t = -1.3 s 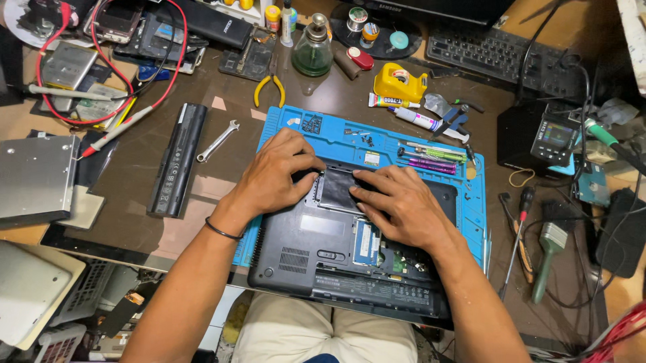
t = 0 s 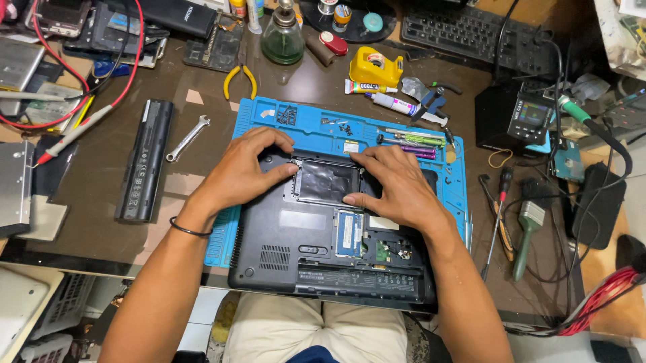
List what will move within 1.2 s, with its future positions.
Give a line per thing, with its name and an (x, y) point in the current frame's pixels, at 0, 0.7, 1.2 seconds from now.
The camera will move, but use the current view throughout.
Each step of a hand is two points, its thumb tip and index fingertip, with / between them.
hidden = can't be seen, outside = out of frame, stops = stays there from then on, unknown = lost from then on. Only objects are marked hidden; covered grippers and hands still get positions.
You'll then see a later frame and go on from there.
left hand: (293, 170)/(290, 150) (281, 166)/(286, 146) (269, 146)/(279, 130)
right hand: (345, 201)/(351, 157) (312, 184)/(302, 170) (284, 169)/(280, 163)

